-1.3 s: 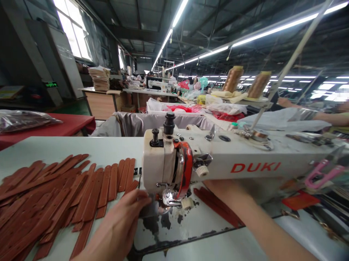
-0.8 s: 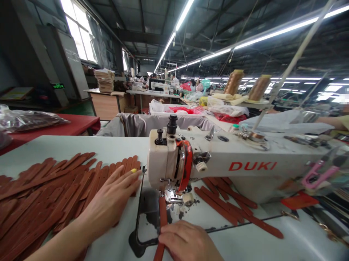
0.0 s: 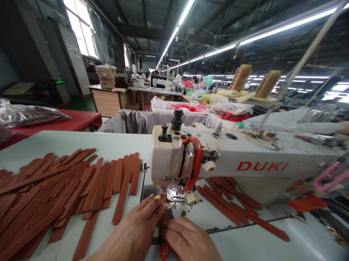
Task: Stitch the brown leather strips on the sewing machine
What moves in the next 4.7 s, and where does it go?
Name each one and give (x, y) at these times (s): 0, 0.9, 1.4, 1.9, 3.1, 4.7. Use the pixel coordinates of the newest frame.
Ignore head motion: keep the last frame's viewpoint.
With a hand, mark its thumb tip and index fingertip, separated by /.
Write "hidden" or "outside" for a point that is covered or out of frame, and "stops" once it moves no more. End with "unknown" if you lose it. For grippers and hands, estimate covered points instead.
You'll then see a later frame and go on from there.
brown leather strip: (164, 228) (164, 202) (162, 193) (139, 228) (163, 215) hidden
brown leather strip: (135, 177) (135, 177) (135, 177) (135, 177) (135, 177) (166, 228)
left hand: (148, 228)/(171, 209) (152, 223)/(176, 208) (157, 191)/(160, 192) (160, 198)/(158, 193) (153, 220)/(174, 209) (143, 187)/(156, 187)
right hand: (168, 241)/(159, 236) (185, 229)/(172, 234) (185, 231)/(173, 238) (175, 238)/(161, 242) (164, 233)/(162, 237) (173, 244)/(162, 243)

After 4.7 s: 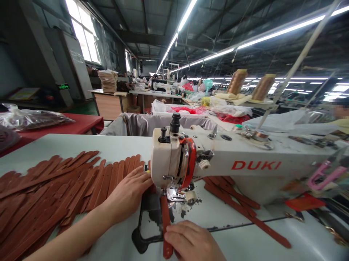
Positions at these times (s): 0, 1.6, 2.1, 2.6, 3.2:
brown leather strip: (166, 225) (163, 197) (162, 207) (162, 216) (165, 212)
left hand: (144, 187)/(157, 188) (153, 221)/(172, 208) unknown

